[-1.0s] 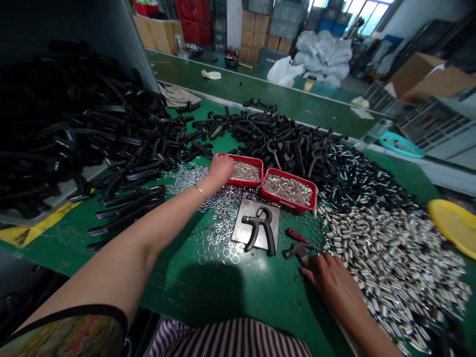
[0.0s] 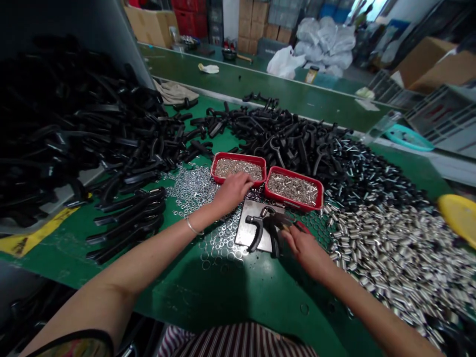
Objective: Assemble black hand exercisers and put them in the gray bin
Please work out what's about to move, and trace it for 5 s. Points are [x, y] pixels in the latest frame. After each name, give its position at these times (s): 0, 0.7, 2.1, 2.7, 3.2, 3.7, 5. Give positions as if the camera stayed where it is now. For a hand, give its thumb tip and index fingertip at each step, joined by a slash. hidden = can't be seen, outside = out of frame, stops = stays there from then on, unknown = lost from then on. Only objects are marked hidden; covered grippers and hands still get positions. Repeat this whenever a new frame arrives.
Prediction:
black hand exerciser: [263, 230] [263, 230] [265, 229] [268, 230] [131, 181] hidden hidden
bunch of black hand exercisers: [130, 222] [130, 222] [130, 222] [130, 222] [130, 222] [118, 228] [135, 232]
wooden-handled hammer: [301, 243] [312, 271] [301, 245] [324, 248] [325, 236] stops
left hand: [250, 182]/[251, 184] [266, 205]/[266, 207] [260, 225]/[256, 226] [263, 235]/[257, 230] [124, 190]/[123, 191] unknown
right hand: [286, 230]/[287, 239] [308, 234]/[299, 240] [284, 230]/[284, 234] [304, 238]/[306, 236] [212, 257]/[208, 250] [108, 202]/[118, 215] [137, 235]/[139, 247]

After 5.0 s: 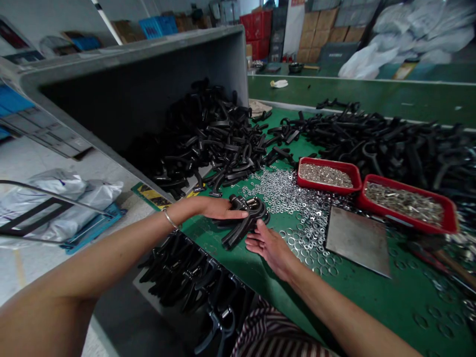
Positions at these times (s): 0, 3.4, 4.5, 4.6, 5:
bunch of black hand exercisers: [244, 218] [205, 305] hidden hidden hidden
right hand: [259, 219]/[252, 230] [218, 338]/[211, 321] outside outside outside/[470, 244]

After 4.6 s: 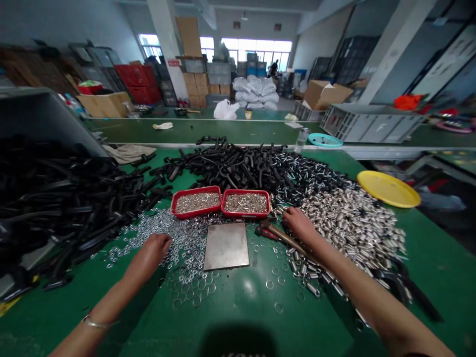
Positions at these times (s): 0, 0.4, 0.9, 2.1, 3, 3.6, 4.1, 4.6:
steel coil spring: [286, 211] [265, 215] [240, 222] [238, 210] [237, 235] [244, 233] [241, 232] [227, 227]
black exerciser handle: hidden hidden hidden hidden [98, 232] [226, 236] [222, 249] [213, 254]
left hand: [172, 241]/[172, 244] [221, 216]/[222, 215] [238, 218]/[240, 217] [230, 214]/[233, 213] [108, 235]/[110, 223] [228, 240]/[230, 229] [226, 240]/[226, 232] [228, 236]/[232, 236]
right hand: [285, 220]/[284, 221] [264, 215]/[266, 218] [242, 220]/[244, 222] [239, 211]/[243, 205] [235, 236]/[237, 231] [242, 235]/[243, 231] [238, 234]/[241, 230] [229, 222]/[229, 223]

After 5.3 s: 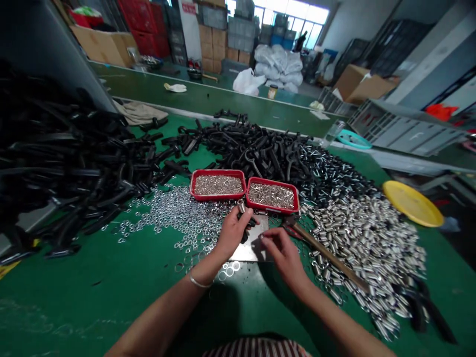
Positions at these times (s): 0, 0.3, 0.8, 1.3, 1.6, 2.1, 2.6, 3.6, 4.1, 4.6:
steel coil spring: [242, 208] [244, 214] [244, 211] [242, 210] [239, 208] [247, 211] [247, 213] [246, 216] [244, 213] [263, 231]
black exerciser handle: [246, 228] [251, 233] [248, 233] [246, 237] [247, 234] [250, 239] [251, 233] [255, 235] [255, 232] [258, 244]
adjusting screw with black knob: hidden hidden hidden [318, 198] [295, 208] [261, 228] [259, 229] [258, 234] [255, 230] hidden
left hand: [253, 211]/[254, 215] [252, 216]/[254, 216] [254, 215]/[254, 216] [251, 211]/[247, 216] [249, 209]/[247, 215] [253, 213]/[255, 216] [257, 217]/[257, 221] [255, 217]/[255, 221] [253, 216]/[253, 221] [259, 232]/[258, 232]
right hand: [261, 241]/[260, 239] [259, 224]/[256, 225] [255, 235]/[251, 224] [319, 206]/[316, 205] [302, 211]/[300, 205] [267, 234]/[267, 228] [263, 233]/[264, 234] [264, 226]/[250, 249] [256, 233]/[255, 246] [264, 242]/[260, 246]

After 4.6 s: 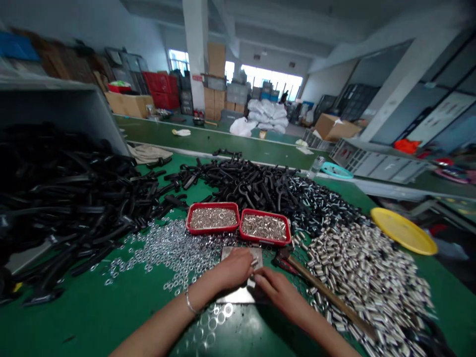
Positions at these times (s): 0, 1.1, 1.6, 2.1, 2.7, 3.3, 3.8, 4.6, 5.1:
wooden-handled hammer: [326, 293] [327, 283] [307, 289] [302, 283] [293, 284] stops
steel coil spring: [254, 263] [257, 262] [257, 262] [257, 262] [257, 262] [256, 259] [252, 260] [264, 255] [264, 271]
black exerciser handle: [251, 279] [244, 270] [244, 270] [243, 268] [252, 269] [251, 294] [245, 293] [260, 291] [254, 314]
black hooked exerciser handle: hidden hidden hidden hidden hidden [179, 200] [199, 235] [253, 279] [248, 290]
left hand: [252, 265]/[251, 265] [252, 225]/[255, 223] [245, 253]/[246, 250] [250, 279]/[250, 246] [256, 277]/[242, 251] [175, 205]/[186, 199] [204, 224]/[206, 222] [258, 251]/[260, 262] [263, 292]/[250, 272]
right hand: [256, 275]/[252, 281] [319, 283]/[319, 279] [295, 287]/[293, 281] [291, 288]/[283, 263] [268, 269]/[258, 267] [257, 259]/[253, 266] [251, 259]/[254, 270] [264, 257]/[265, 265] [256, 273]/[252, 278]

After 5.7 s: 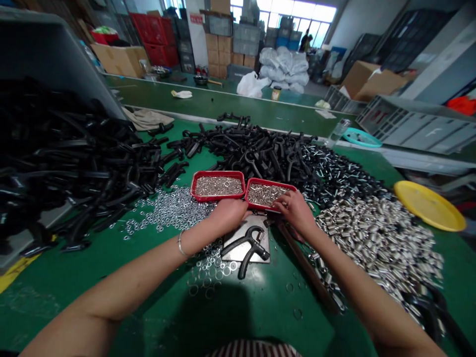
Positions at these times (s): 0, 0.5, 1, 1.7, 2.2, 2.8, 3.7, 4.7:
wooden-handled hammer: [305, 263] [305, 263] [305, 263] [305, 263] [300, 251] [295, 265] [337, 250] [337, 250]
red-handled pick tool: [297, 236] [297, 236] [297, 236] [297, 236] [297, 236] [297, 236] [289, 239] [268, 225]
steel coil spring: [260, 236] [260, 236] [260, 236] [260, 236] [260, 239] [254, 234] [247, 228] [248, 226]
black exerciser handle: [249, 257] [249, 257] [249, 257] [249, 257] [258, 254] [258, 252] [245, 251] [243, 248]
black hooked exerciser handle: [242, 241] [242, 241] [242, 241] [250, 236] [251, 237] [250, 241] [260, 245] [258, 246]
left hand: [253, 214]/[247, 216] [259, 191]/[259, 193] [246, 222]/[246, 222] [255, 236]/[250, 239] [261, 257]/[257, 243] [254, 255]/[247, 226] [252, 247]/[248, 227] [250, 250]/[249, 230]
right hand: [272, 203]/[272, 205] [269, 196]/[267, 198] [273, 223]/[271, 224] [265, 229]/[265, 229] [289, 244]/[293, 241] [291, 264]/[287, 260] [288, 241]/[292, 244] [259, 225]/[263, 225]

